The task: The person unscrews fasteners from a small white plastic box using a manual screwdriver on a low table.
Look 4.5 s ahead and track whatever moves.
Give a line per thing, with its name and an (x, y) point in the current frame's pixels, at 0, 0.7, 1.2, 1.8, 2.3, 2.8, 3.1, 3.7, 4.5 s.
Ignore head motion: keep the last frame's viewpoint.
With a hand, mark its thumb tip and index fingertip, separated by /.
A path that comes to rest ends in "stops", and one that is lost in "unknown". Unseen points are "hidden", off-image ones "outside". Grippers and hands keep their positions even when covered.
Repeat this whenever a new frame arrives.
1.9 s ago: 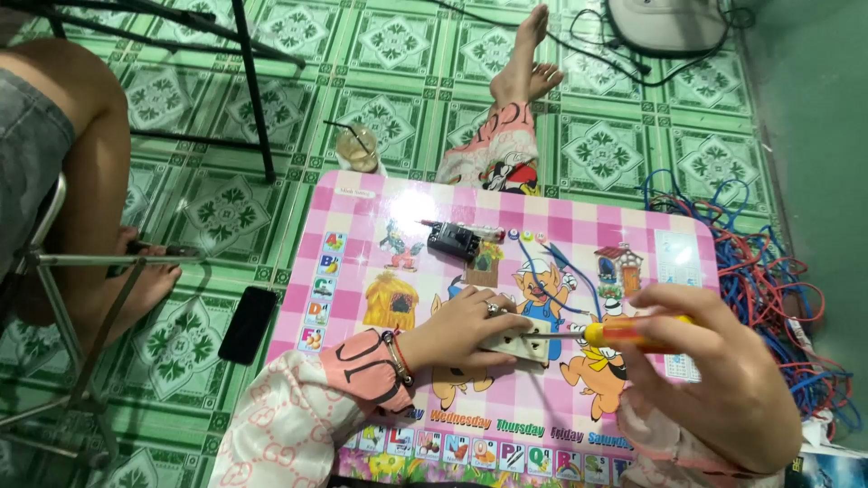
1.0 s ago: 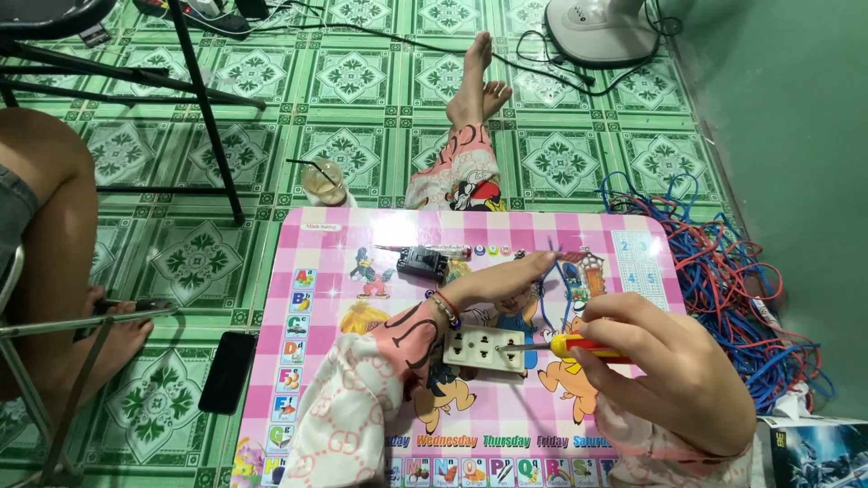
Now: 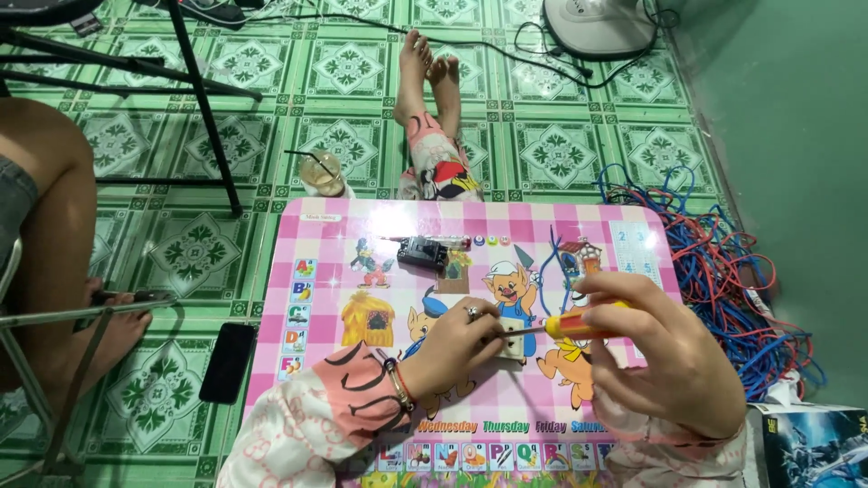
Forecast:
red and yellow screwdriver: (567, 325) (566, 335) (573, 341) (598, 346) (637, 356) (669, 364) (667, 367) (633, 361) (549, 316)
white plastic socket cover: (507, 339) (498, 337) (499, 333) (496, 329) (494, 326) (500, 327) (498, 324) (479, 324) (479, 324)
left hand: (505, 339)/(496, 330) (508, 340)/(497, 329) (515, 363)/(500, 330) (502, 335)/(496, 330) (505, 333)/(495, 331) (491, 340)/(499, 336) (508, 334)/(502, 330) (438, 279)/(445, 284) (510, 323)/(507, 242)
right hand: (592, 340)/(585, 316) (590, 371)/(592, 334) (598, 377)/(616, 346) (640, 373)/(644, 354) unknown

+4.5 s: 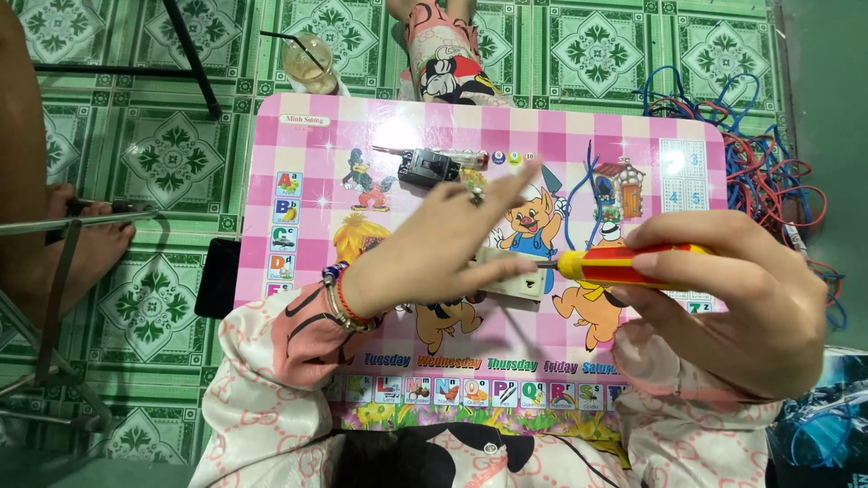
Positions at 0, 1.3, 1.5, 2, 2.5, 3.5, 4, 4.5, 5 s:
red and yellow screwdriver: (591, 266) (572, 269) (569, 279) (585, 300) (578, 288) (581, 277) (599, 291) (616, 299) (566, 261)
white plastic socket cover: (513, 278) (513, 278) (513, 278) (519, 280) (502, 272) (494, 277) stops
left hand: (536, 267)/(540, 163) (540, 272)/(543, 259) (546, 278)/(536, 263) (532, 311)/(539, 259) (493, 292)/(490, 251) stops
right hand: (621, 290)/(647, 262) (594, 291)/(633, 254) (598, 311)/(614, 287) (616, 354)/(618, 330) (587, 319)/(616, 254) (613, 301)/(635, 245) (656, 327)/(672, 272) (634, 338)/(669, 298) (601, 257)/(616, 261)

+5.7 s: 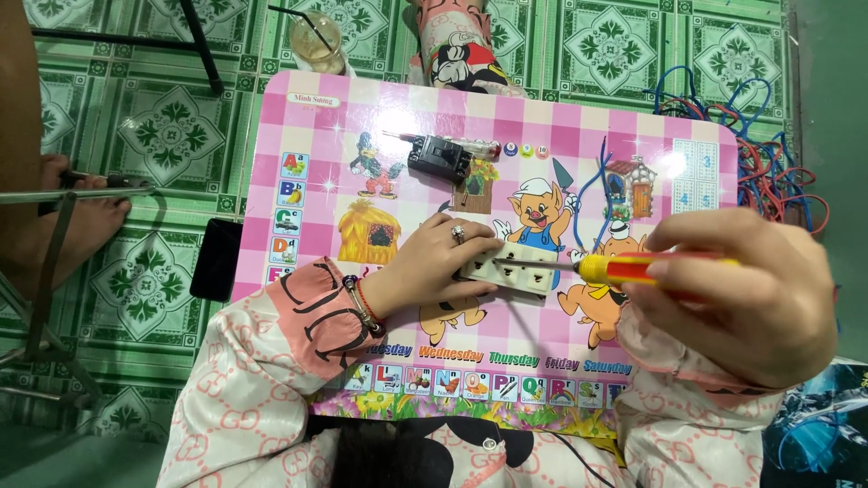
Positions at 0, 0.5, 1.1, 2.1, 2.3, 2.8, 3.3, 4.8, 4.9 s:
red and yellow screwdriver: (608, 268) (601, 285) (596, 301) (598, 306) (605, 307) (605, 327) (602, 308) (609, 298) (612, 293)
left hand: (495, 289)/(498, 244) (498, 285)/(517, 253) (500, 271)/(504, 259) (507, 289)/(502, 259) (503, 299)/(511, 253) (505, 294)/(510, 259) (502, 273)/(506, 260) (505, 290)/(509, 255) (505, 288)/(510, 255)
right hand: (636, 295)/(663, 271) (639, 320)/(641, 289) (604, 364)/(683, 292) (635, 361)/(648, 298) (657, 379)/(671, 323) (638, 392)/(650, 350) (615, 364)/(635, 322) (648, 347)/(658, 319) (634, 341)/(664, 301)

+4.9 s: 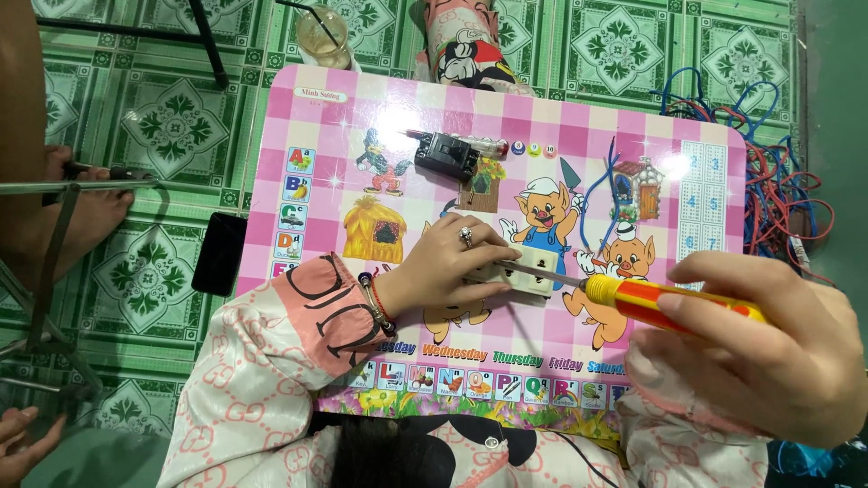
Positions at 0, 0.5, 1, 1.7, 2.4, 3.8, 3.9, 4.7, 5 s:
red and yellow screwdriver: (621, 293) (635, 303) (662, 325) (619, 281) (617, 304) (612, 306) (615, 305) (617, 317) (616, 312)
left hand: (510, 287)/(516, 253) (498, 265)/(492, 257) (501, 259)/(487, 255) (489, 241)/(486, 238) stops
right hand: (642, 342)/(674, 302) (669, 356)/(703, 328) (702, 386)/(742, 347) (667, 317)/(697, 295) (669, 363)/(672, 340) (639, 355)/(669, 321) (645, 380)/(695, 300) (675, 386)/(679, 350) (652, 375)/(680, 339)

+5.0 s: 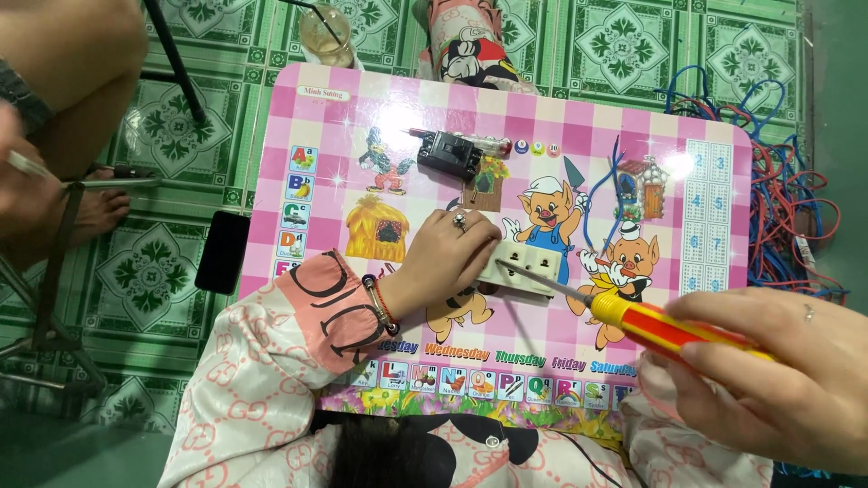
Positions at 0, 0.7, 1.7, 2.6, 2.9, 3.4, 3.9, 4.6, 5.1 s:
red and yellow screwdriver: (624, 313) (646, 313) (660, 325) (662, 329) (660, 327) (660, 330) (653, 324) (692, 348) (649, 225)
left hand: (495, 241)/(494, 237) (505, 261)/(494, 254) (505, 260)/(489, 255) (506, 260)/(494, 254) (505, 256)/(491, 250) (463, 198)/(455, 195) (460, 187)/(459, 183) (489, 293)/(516, 245) (489, 295)/(515, 243)
right hand: (660, 377)/(690, 342) (677, 374)/(705, 343) (696, 392)/(706, 353) (693, 399)/(695, 364) (692, 401)/(694, 363) (693, 402)/(692, 363) (690, 393)/(691, 361) (743, 437)/(741, 398) (649, 246)/(666, 249)

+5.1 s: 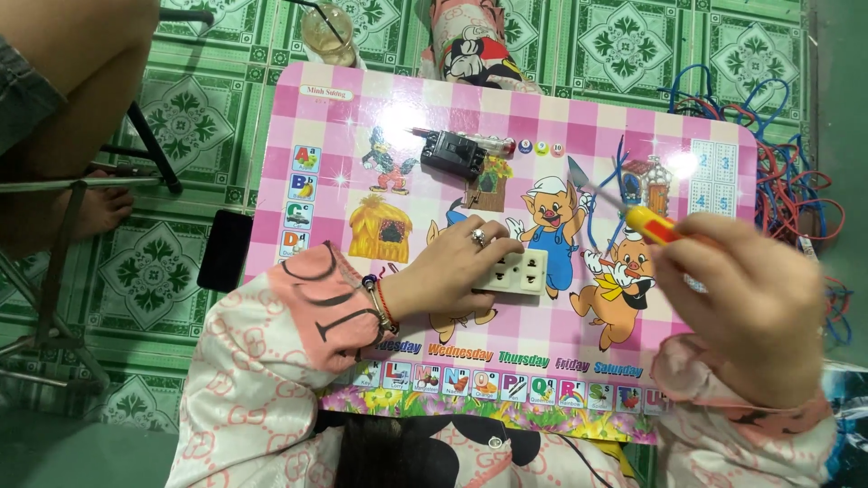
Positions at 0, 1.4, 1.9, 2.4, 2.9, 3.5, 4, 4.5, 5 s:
red and yellow screwdriver: (654, 226) (576, 201) stops
white plastic socket cover: (513, 271) (520, 278) (470, 197) (466, 187) (468, 192) (472, 195) (474, 199) (531, 271) (529, 270)
left hand: (492, 297)/(518, 245) (514, 302)/(528, 258) (477, 238)/(459, 193) (470, 220)/(455, 178) (470, 224)/(457, 184) (476, 227)/(460, 186) (480, 231)/(465, 191) (529, 294)/(529, 262) (520, 288)/(531, 259)
right hand: (653, 248)/(670, 251) (527, 302)/(542, 257) (525, 303)/(541, 256) (534, 287)/(548, 250) (530, 293)/(545, 249) (544, 281)/(551, 260) (551, 275)/(553, 263) (561, 286)/(565, 262) (541, 292)/(550, 267)

